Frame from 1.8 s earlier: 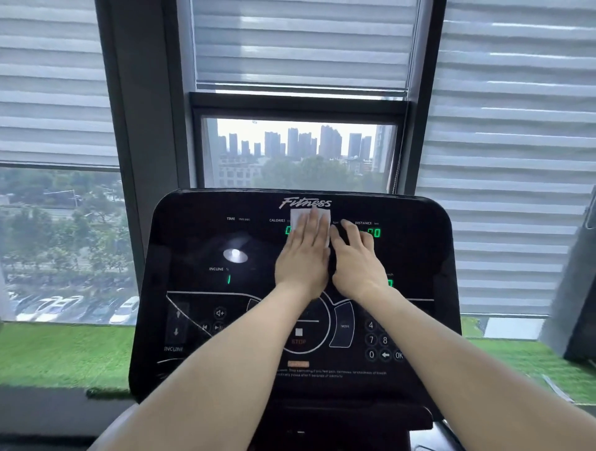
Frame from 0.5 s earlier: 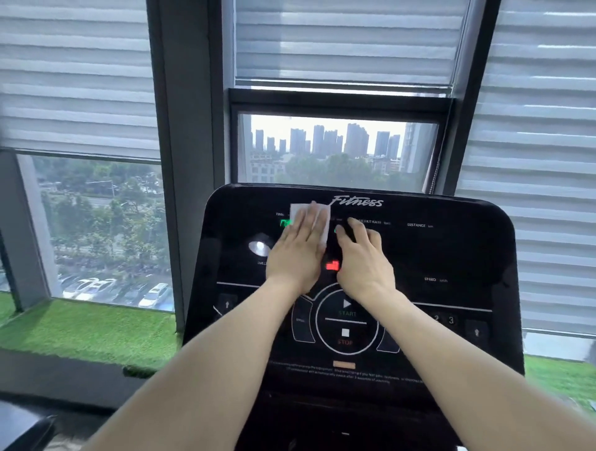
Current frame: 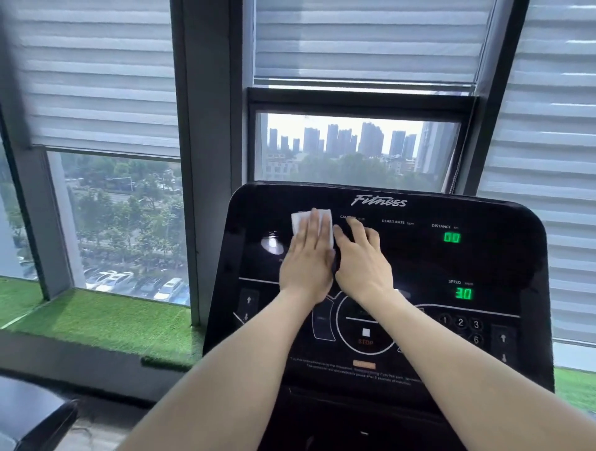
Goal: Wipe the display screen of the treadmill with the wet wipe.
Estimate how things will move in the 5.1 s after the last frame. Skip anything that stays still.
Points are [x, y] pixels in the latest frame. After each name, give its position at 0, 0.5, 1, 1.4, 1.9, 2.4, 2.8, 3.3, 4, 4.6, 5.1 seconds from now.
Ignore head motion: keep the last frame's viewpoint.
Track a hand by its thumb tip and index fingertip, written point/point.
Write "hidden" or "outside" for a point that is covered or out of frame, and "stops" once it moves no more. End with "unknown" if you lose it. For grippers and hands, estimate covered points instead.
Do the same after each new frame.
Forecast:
white wet wipe: [312, 227] [244, 217] [232, 224] [237, 243] [253, 259] [255, 249] [316, 250] [298, 256] [302, 254] [343, 255] [406, 261]
left hand: [328, 245]/[319, 211] [261, 229]/[247, 201] [249, 236]/[232, 207] [255, 257]/[241, 226] [250, 272]/[255, 240] [220, 278]/[222, 247] [228, 274]/[240, 242] [233, 275]/[240, 246] [254, 281]/[261, 259] [277, 281]/[285, 265] [322, 284]/[329, 269]
right hand: [345, 258]/[339, 219] [310, 267]/[301, 225] [315, 274]/[306, 233] [318, 280]/[305, 237] [255, 271]/[248, 240] [262, 271]/[238, 242] [317, 279]/[298, 243] [309, 287]/[282, 246] [307, 285]/[284, 247] [346, 281]/[334, 252] [412, 286]/[399, 243]

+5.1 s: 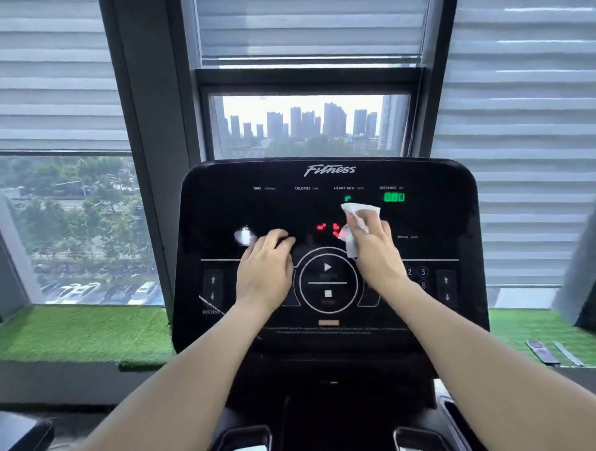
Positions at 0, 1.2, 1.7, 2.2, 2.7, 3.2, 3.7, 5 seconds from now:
white wet wipe: [359, 223] [351, 241] [449, 228] [466, 198] [476, 252] [477, 264] [474, 234] [439, 222]
left hand: [284, 254]/[289, 240] [321, 256]/[327, 240] [364, 254]/[371, 240] [406, 242]/[413, 229] [426, 254]/[435, 230] [419, 263]/[431, 241] [411, 274]/[423, 253] [385, 259]/[402, 240]
right hand: [367, 246]/[352, 208] [346, 262]/[339, 248] [441, 237]/[434, 228] [467, 221]/[458, 184] [476, 269]/[468, 236] [485, 294]/[470, 251] [478, 257]/[467, 222] [441, 247]/[429, 211]

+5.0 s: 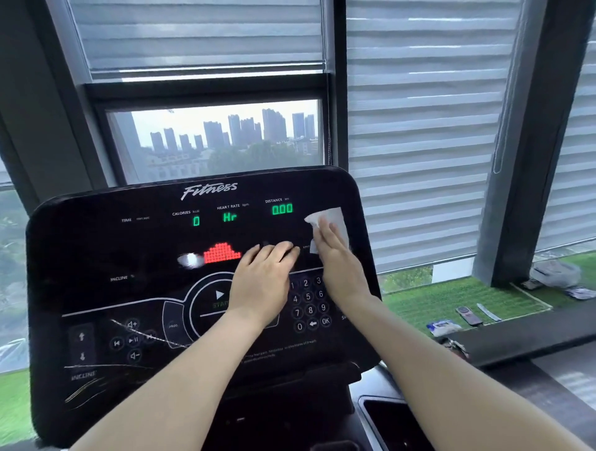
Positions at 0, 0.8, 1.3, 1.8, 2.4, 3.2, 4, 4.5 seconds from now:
white wet wipe: [327, 228] [339, 216] [322, 218] [306, 176] [322, 211] [282, 241] [343, 225] [351, 245]
left hand: [281, 274]/[295, 252] [281, 280]/[297, 256] [281, 281]/[297, 256] [265, 266]/[272, 247] [254, 278]/[265, 254] [237, 290]/[246, 268] [240, 299]/[253, 272] [253, 299]/[261, 270]
right hand: [332, 253]/[317, 219] [337, 240]/[326, 204] [330, 243]/[312, 207] [314, 203]/[293, 161] [329, 244]/[306, 208] [300, 262]/[270, 233] [346, 242]/[337, 214] [355, 270]/[343, 244]

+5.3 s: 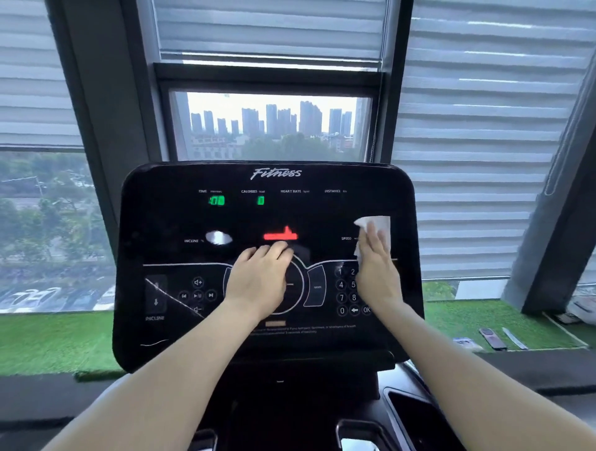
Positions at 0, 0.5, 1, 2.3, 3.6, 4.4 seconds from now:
white wet wipe: [373, 234] [268, 225] [183, 233] [120, 255] [107, 329] [238, 261]
left hand: [275, 283]/[286, 259] [216, 283]/[225, 258] [145, 292]/[151, 265] [109, 335]/[121, 304] [104, 340]/[124, 334] [133, 320]/[131, 285]
right hand: [373, 267]/[366, 224] [276, 260]/[256, 221] [193, 264]/[167, 230] [133, 268]/[101, 251] [122, 328]/[119, 339] [252, 270]/[250, 257]

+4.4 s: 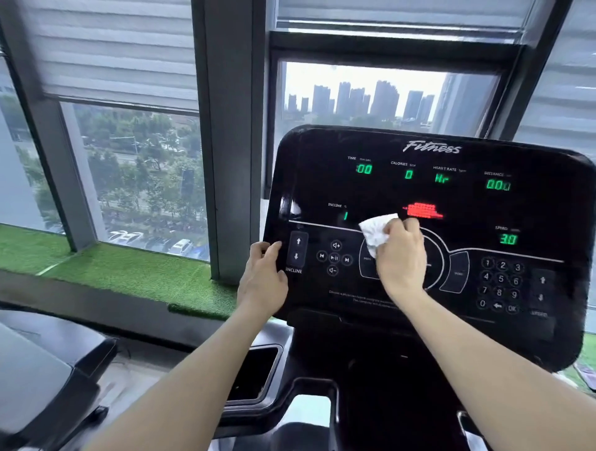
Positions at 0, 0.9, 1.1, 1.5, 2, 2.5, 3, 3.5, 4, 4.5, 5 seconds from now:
white wet wipe: [378, 232] [300, 272] [303, 267] [371, 249] [484, 253] [469, 275] [434, 265] [472, 275] [545, 306] [546, 323] [580, 291]
left hand: [279, 268]/[277, 237] [267, 281]/[267, 247] [266, 282]/[266, 249] [273, 281]/[273, 249] [360, 295]/[369, 264] [373, 322]/[378, 314] [409, 330]/[414, 319] [439, 342]/[448, 333] [442, 338]/[445, 332] [449, 339]/[444, 335] [505, 349]/[514, 340]
right hand: [393, 243]/[390, 230] [314, 277]/[311, 269] [323, 273]/[315, 266] [384, 266]/[375, 244] [491, 278]/[496, 255] [487, 294]/[477, 266] [457, 278]/[441, 251] [491, 298]/[478, 267] [553, 332]/[562, 303] [563, 343]/[547, 322] [592, 320]/[577, 287]

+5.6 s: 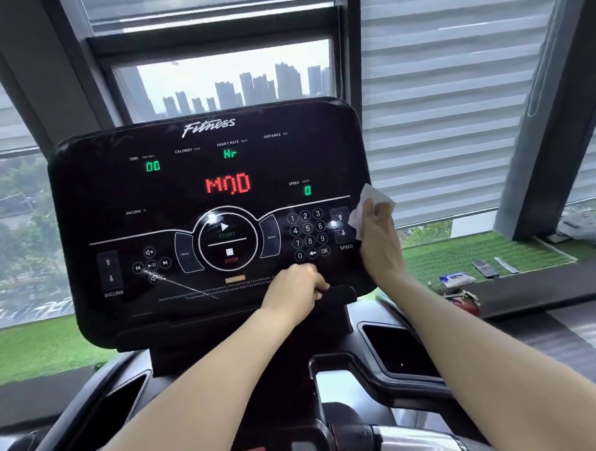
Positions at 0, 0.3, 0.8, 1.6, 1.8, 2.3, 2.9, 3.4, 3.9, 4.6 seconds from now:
white wet wipe: [369, 208] [379, 244] [371, 228] [373, 259] [370, 255] [363, 278] [369, 267] [366, 276] [276, 288] [304, 273]
left hand: [320, 288]/[329, 279] [316, 289]/[328, 280] [319, 287]/[329, 278] [320, 288]/[328, 281] [319, 289]/[329, 281] [319, 291]/[328, 282] [320, 290]/[330, 282] [317, 289]/[330, 280] [257, 311]/[264, 300] [257, 309]/[262, 302]
right hand: [350, 214]/[351, 209] [371, 248]/[367, 239] [369, 238]/[368, 221] [380, 284]/[368, 247] [379, 265]/[375, 249] [376, 296]/[368, 292] [378, 271]/[371, 265] [372, 279]/[366, 278] [286, 285]/[273, 286] [314, 272]/[304, 270]

